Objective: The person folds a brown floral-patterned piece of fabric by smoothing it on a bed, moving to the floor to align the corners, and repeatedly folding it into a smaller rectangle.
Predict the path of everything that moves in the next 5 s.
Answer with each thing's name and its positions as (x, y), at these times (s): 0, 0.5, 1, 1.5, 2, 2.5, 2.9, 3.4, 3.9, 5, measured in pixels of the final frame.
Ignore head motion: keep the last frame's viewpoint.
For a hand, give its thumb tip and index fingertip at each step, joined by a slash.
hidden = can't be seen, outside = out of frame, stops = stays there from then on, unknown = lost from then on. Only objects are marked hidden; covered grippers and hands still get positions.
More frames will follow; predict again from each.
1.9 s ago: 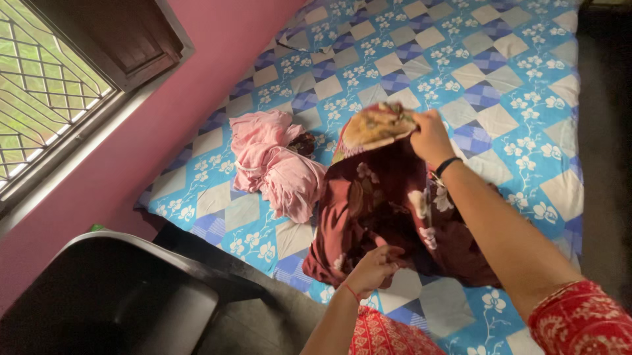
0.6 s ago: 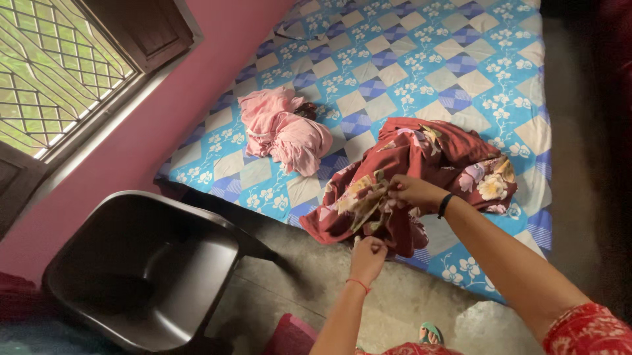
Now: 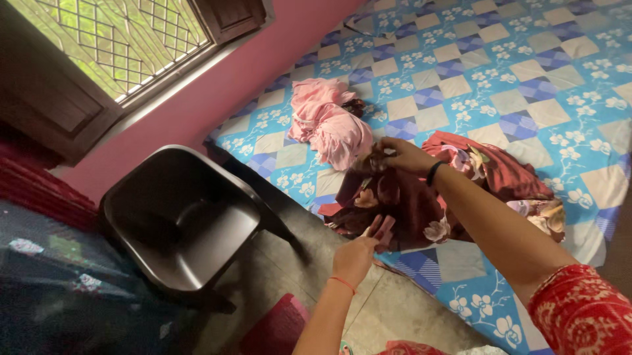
brown floral fabric: (444, 192) (451, 188) (435, 189) (430, 198) (462, 194) (458, 192) (441, 196) (407, 199) (398, 194) (407, 196)
left hand: (372, 248)/(375, 249) (366, 224)/(371, 220) (350, 212)/(351, 204) (375, 200)/(378, 190) (371, 213)/(371, 204) (342, 188)/(340, 182) (310, 177)/(307, 174) (274, 194)/(272, 191) (274, 192)/(273, 189) (289, 187)/(289, 180)
right hand: (381, 164)/(377, 154) (373, 211)/(366, 205) (413, 157)/(412, 157) (387, 109)/(384, 106) (374, 200)/(372, 195) (429, 200)/(430, 199) (401, 235)/(406, 222) (374, 198)/(377, 198) (362, 207)/(373, 204) (450, 188)/(455, 184)

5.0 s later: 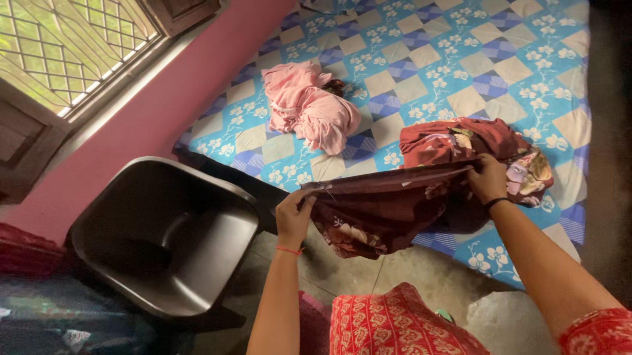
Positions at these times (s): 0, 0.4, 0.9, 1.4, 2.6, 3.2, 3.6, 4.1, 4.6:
brown floral fabric: (434, 182) (431, 180) (443, 168) (443, 159) (418, 136) (399, 165) (440, 143) (453, 145) (464, 146)
left hand: (313, 197)/(311, 189) (309, 190)/(309, 190) (318, 182)/(314, 179) (295, 183)/(297, 178) (253, 170)/(254, 166) (243, 212)/(240, 208) (415, 134)/(387, 110) (440, 132)/(438, 131) (434, 145)/(425, 141)
right hand: (468, 165)/(470, 161) (450, 186)/(464, 186) (466, 159)/(461, 154) (451, 143)/(449, 142) (480, 61)/(481, 59) (450, 107)/(442, 106) (439, 125)/(432, 125) (452, 156)/(450, 140) (452, 170)/(455, 148)

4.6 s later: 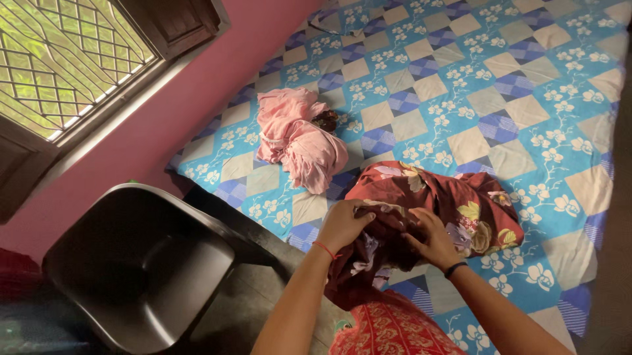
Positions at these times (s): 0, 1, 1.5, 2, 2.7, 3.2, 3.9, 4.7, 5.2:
brown floral fabric: (415, 217) (423, 218) (413, 220) (391, 225) (410, 262) (402, 259) (430, 273) (427, 261) (403, 247)
left hand: (373, 218)/(368, 209) (383, 194)/(379, 191) (344, 185)/(342, 183) (310, 182)/(308, 183) (316, 184)/(311, 186) (301, 179)/(305, 181) (443, 260)/(445, 240) (414, 182)/(412, 183) (370, 146)/(375, 146)
right hand: (406, 237)/(412, 212) (392, 247)/(393, 239) (407, 240)/(409, 238) (498, 197)/(497, 192) (490, 229)/(503, 229) (500, 228)/(500, 235) (444, 245)/(448, 253) (439, 265)/(447, 271) (428, 302)/(436, 305)

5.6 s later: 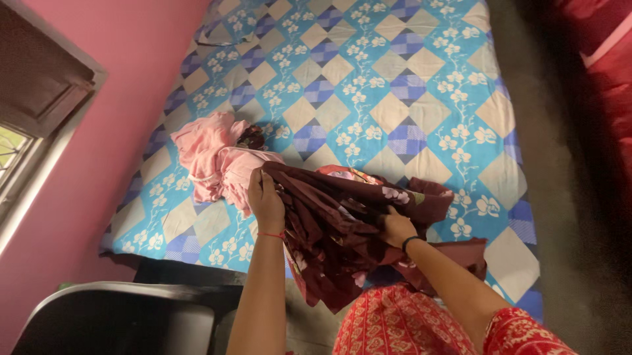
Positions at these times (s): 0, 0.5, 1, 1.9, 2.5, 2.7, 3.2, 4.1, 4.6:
brown floral fabric: (351, 227) (331, 238) (337, 232) (356, 226) (377, 227) (370, 231) (387, 245) (361, 220) (353, 227)
left hand: (265, 173)/(274, 170) (222, 184)/(231, 189) (231, 174)/(239, 180) (257, 183)/(256, 185) (272, 182)/(275, 184) (249, 179)/(257, 186) (386, 219)/(390, 197) (295, 159)/(292, 150) (288, 208)/(291, 199)
right hand: (378, 232)/(378, 221) (387, 235)/(395, 230) (360, 244)/(359, 237) (468, 161)/(469, 151) (505, 168)/(507, 163) (491, 180)/(483, 182) (377, 197)/(388, 199) (431, 277)/(431, 260) (426, 223)/(416, 215)

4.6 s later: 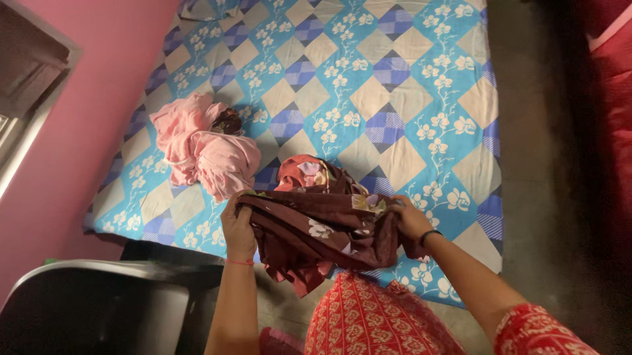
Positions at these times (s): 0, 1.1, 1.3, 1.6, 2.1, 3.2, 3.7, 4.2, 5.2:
brown floral fabric: (321, 222) (323, 226) (327, 228) (382, 209) (371, 230) (440, 302) outside outside (433, 252)
left hand: (250, 202)/(252, 193) (249, 191)/(250, 182) (246, 179)/(251, 172) (295, 184)/(297, 175) (283, 169)/(286, 163) (374, 240)/(375, 224) outside outside/(537, 316) (358, 247)/(352, 226)
right hand: (398, 218)/(390, 209) (387, 248)/(383, 241) (431, 238)/(434, 233) outside (547, 287)/(554, 287) outside outside outside (500, 234)/(507, 218)

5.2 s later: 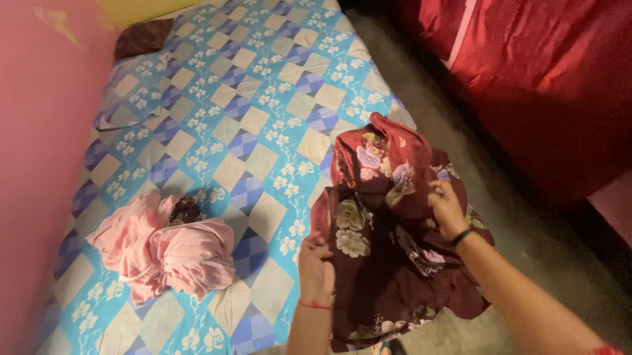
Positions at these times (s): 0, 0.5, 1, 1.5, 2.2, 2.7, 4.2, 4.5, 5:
brown floral fabric: (390, 232) (407, 235) (409, 243) (386, 246) (380, 241) (386, 241) (409, 268) (405, 271) (367, 237)
left hand: (329, 251)/(318, 234) (407, 264)/(398, 259) (405, 295)/(419, 282) (406, 316)/(419, 300) (409, 306)/(408, 292) (457, 321)/(464, 314) (377, 340)/(391, 330) (373, 325)/(386, 316) (378, 321)/(388, 298)
right hand: (431, 199)/(430, 187) (406, 297)/(415, 269) (429, 308)/(436, 301) (458, 334)/(459, 323) (486, 348)/(484, 332) (482, 340)/(482, 325) (404, 334)/(403, 323) (401, 331)/(405, 320) (397, 305)/(385, 303)

